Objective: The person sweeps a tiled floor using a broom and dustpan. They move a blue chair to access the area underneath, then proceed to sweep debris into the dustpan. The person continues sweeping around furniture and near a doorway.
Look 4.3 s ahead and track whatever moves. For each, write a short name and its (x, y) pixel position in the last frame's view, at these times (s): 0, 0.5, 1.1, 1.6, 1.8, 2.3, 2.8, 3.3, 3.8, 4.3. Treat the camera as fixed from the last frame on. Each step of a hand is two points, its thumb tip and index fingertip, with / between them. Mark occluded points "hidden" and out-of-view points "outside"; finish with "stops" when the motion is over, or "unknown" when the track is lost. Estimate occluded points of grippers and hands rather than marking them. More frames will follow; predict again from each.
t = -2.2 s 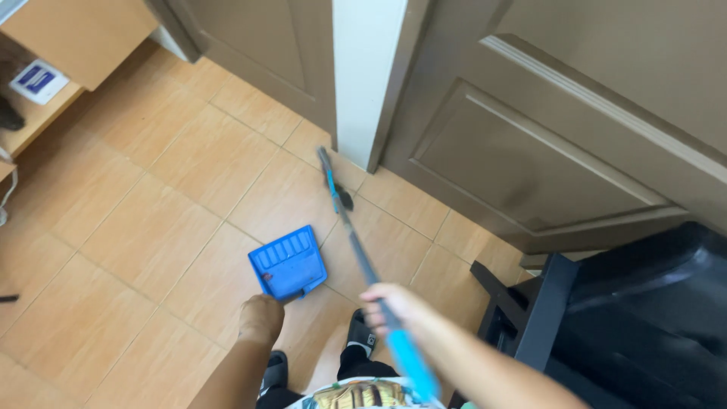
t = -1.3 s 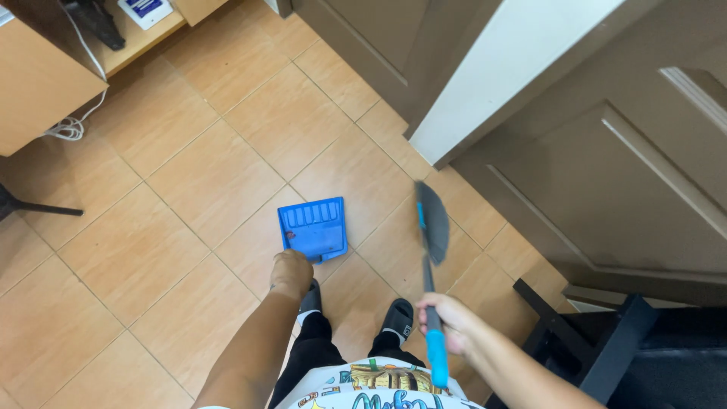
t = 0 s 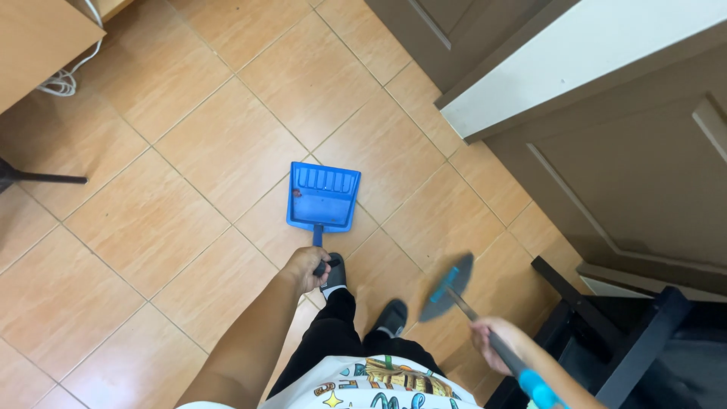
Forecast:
blue long-handled dustpan: (323, 202) (316, 192) (276, 154) (258, 162) (244, 148) (212, 77) (199, 64) (177, 54) (189, 86) (204, 150)
gray and teal broom: (467, 310) (416, 201) (500, 99) (380, 85) (405, 29) (311, 12) outside outside outside (210, 24)
left hand: (328, 255)/(324, 256) (314, 266)/(310, 266) (327, 240)/(320, 237) (314, 227)/(309, 227) (294, 204)/(292, 205) (283, 148)/(278, 154) (283, 118)/(279, 124) (286, 114)/(280, 118) (289, 141)/(281, 146) (321, 189)/(313, 203)
right hand: (472, 322)/(487, 328) (423, 220)/(437, 222) (512, 134)/(522, 132) (436, 112)/(428, 103) (463, 71)/(450, 50) (366, 36)/(350, 26) outside outside outside (235, 39)/(219, 18)

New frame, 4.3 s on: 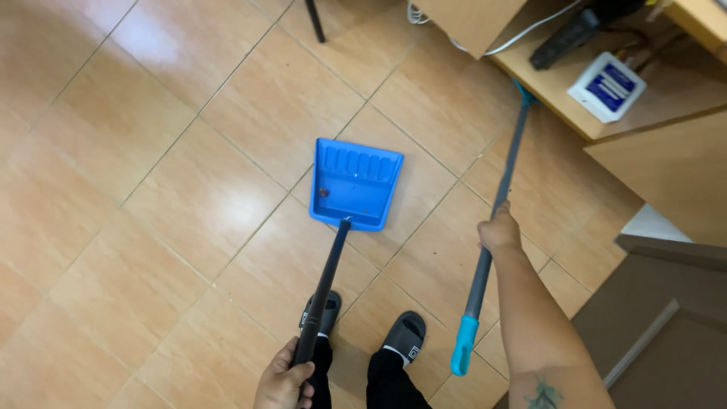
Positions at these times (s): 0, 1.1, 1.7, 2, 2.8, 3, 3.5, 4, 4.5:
blue long-handled dustpan: (353, 193) (302, 199) (275, 247) (298, 260) (304, 297) (267, 320) outside outside outside
gray and teal broom: (503, 193) (417, 207) (568, 281) (520, 323) (620, 388) (533, 349) (346, 340) (539, 383) outside
left hand: (310, 362)/(297, 338) (266, 358)/(261, 334) (229, 380)/(233, 358) (243, 397)/(245, 371) outside/(255, 408) outside outside outside outside
right hand: (490, 226)/(513, 201) (442, 286)/(445, 245) outside/(601, 371) (523, 408)/(535, 365) (609, 406)/outside (535, 351)/(556, 365) (405, 379)/(426, 390) outside outside

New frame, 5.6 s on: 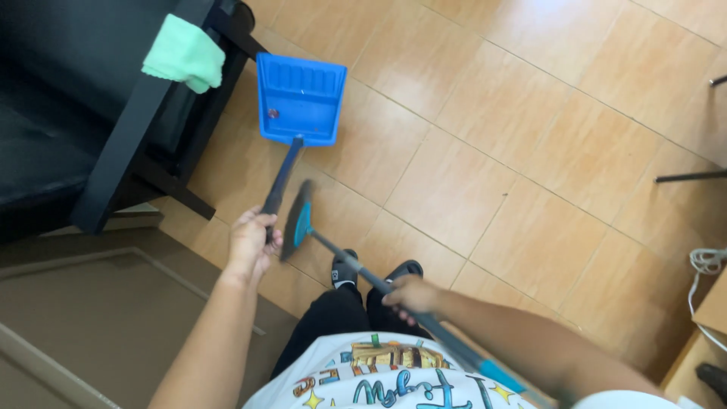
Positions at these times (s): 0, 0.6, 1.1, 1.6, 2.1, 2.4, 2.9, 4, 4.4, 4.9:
blue long-handled dustpan: (300, 110) (319, 182) (330, 148) (318, 161) (304, 101) (296, 73) (266, 73) (334, 141) (385, 115) (419, 123)
gray and teal broom: (353, 262) (486, 253) (484, 280) (533, 264) (473, 231) (320, 200) (421, 195) (453, 122) (552, 209) (604, 134)
left hand: (272, 218)/(262, 205) (278, 263)/(272, 252) (286, 244)/(279, 233) (270, 248)/(264, 236) (228, 199)/(231, 188) (214, 168)/(220, 158) (205, 163)/(209, 155) (276, 211)/(273, 206) (321, 178)/(319, 173) (357, 176)/(352, 171)
right hand: (387, 305)/(391, 305) (550, 301)/(552, 295) (560, 327)/(569, 313) (599, 303)/(604, 293) (561, 270)/(565, 254) (365, 220)/(371, 214) (463, 225)/(473, 217) (484, 149)/(486, 143) (601, 266)/(602, 261) (627, 206)/(626, 208)

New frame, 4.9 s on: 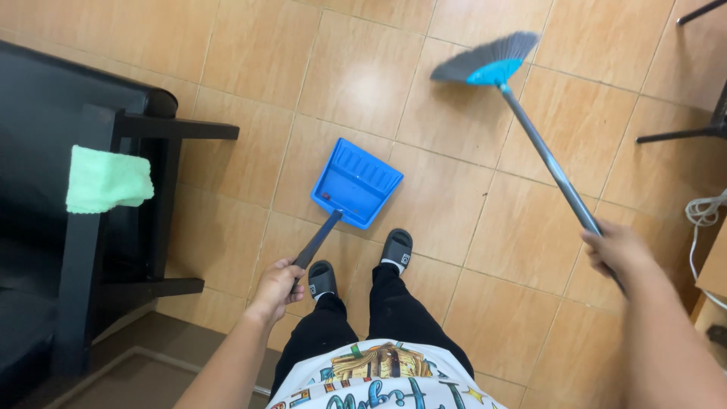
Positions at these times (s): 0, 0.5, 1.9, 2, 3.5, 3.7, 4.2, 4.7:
blue long-handled dustpan: (353, 190) (399, 190) (403, 166) (403, 166) (386, 182) stops
gray and teal broom: (548, 157) (527, 259) (515, 249) (533, 226) (536, 261) (484, 253) (417, 304) (534, 265)
left hand: (300, 271)/(297, 258) (338, 252)/(335, 239) (369, 206)/(373, 188) (369, 206)/(374, 188) (353, 191)/(355, 192) (353, 192)/(351, 197) (351, 190)/(345, 200) (345, 188)/(344, 193)
right hand: (584, 236)/(584, 234) (547, 326)/(549, 317) (480, 365)/(506, 346) (498, 336)/(523, 318) (485, 339)/(502, 326) (443, 330)/(466, 313) outside (483, 340)/(499, 324)

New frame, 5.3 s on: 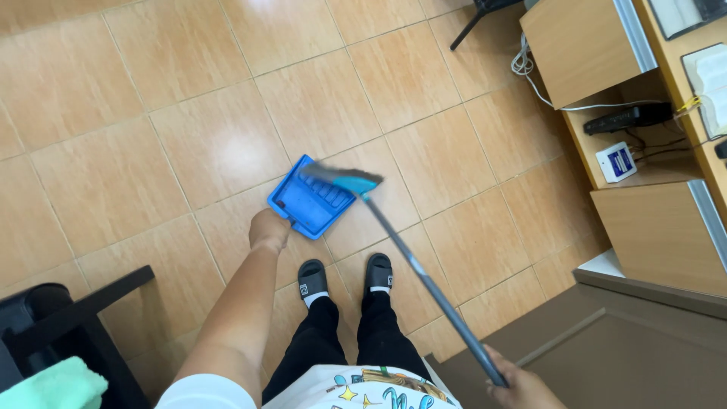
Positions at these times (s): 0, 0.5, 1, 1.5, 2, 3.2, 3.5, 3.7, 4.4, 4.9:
blue long-handled dustpan: (309, 202) (314, 200) (302, 206) (302, 213) (333, 245) (321, 322) (337, 334) (345, 329) (325, 297) (348, 274)
gray and teal broom: (415, 265) (482, 206) (396, 255) (430, 213) (434, 208) (284, 281) (320, 276) (368, 231) (500, 153) (419, 147)
left hand: (283, 224)/(285, 231) (276, 226)/(277, 233) (282, 228)/(279, 230) (285, 240)/(279, 237) (323, 273)/(324, 278) (323, 392)/(313, 379) (332, 408)/(326, 392) (335, 404)/(329, 388) (320, 364)/(314, 352) (330, 338)/(321, 327)
right hand: (494, 386)/(481, 343) (493, 274)/(493, 257) (456, 353)/(449, 314) (534, 320)/(519, 281) (495, 269)/(483, 252) (373, 276)/(347, 262) (413, 241)/(383, 244) (471, 204)/(438, 205) (631, 164)/(605, 150) (498, 176)/(483, 156)

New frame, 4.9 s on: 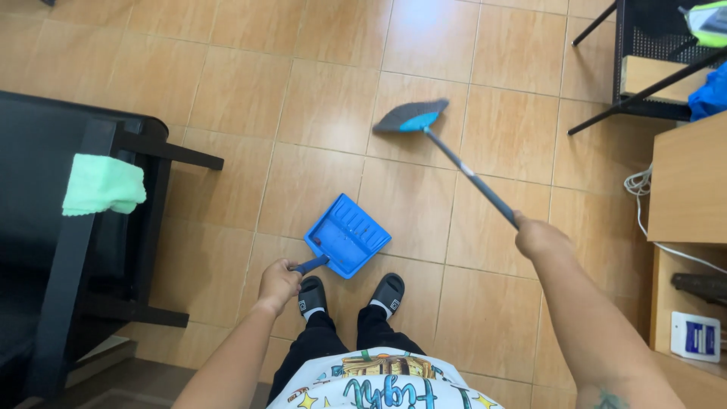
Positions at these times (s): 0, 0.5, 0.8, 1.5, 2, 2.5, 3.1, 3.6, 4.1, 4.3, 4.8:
blue long-handled dustpan: (345, 240) (358, 233) (368, 224) (342, 207) (328, 197) (317, 204) (288, 210) (289, 216) (316, 219) (299, 222) (276, 223)
gray and teal broom: (467, 172) (564, 245) (560, 183) (430, 286) (440, 249) (360, 299) (410, 246) (341, 301) (522, 277) (488, 267) (349, 236)
left hand: (298, 275)/(298, 265) (316, 262)/(318, 253) (325, 249)/(325, 241) (323, 226)/(319, 214) (303, 219)/(304, 212) (298, 215)/(304, 216) (258, 221)/(262, 217) (263, 221)/(267, 218) (266, 238)/(266, 229) (250, 245)/(249, 236) (233, 245)/(233, 238)
right hand: (525, 235)/(521, 213) (680, 354)/(672, 318) (594, 270)/(607, 250) outside/(458, 378) (418, 330)/(429, 319) outside/(381, 404) (395, 328)/(406, 316) outside/(366, 393) (511, 345)/(514, 344) (488, 318)/(491, 321) (376, 317)/(381, 299)

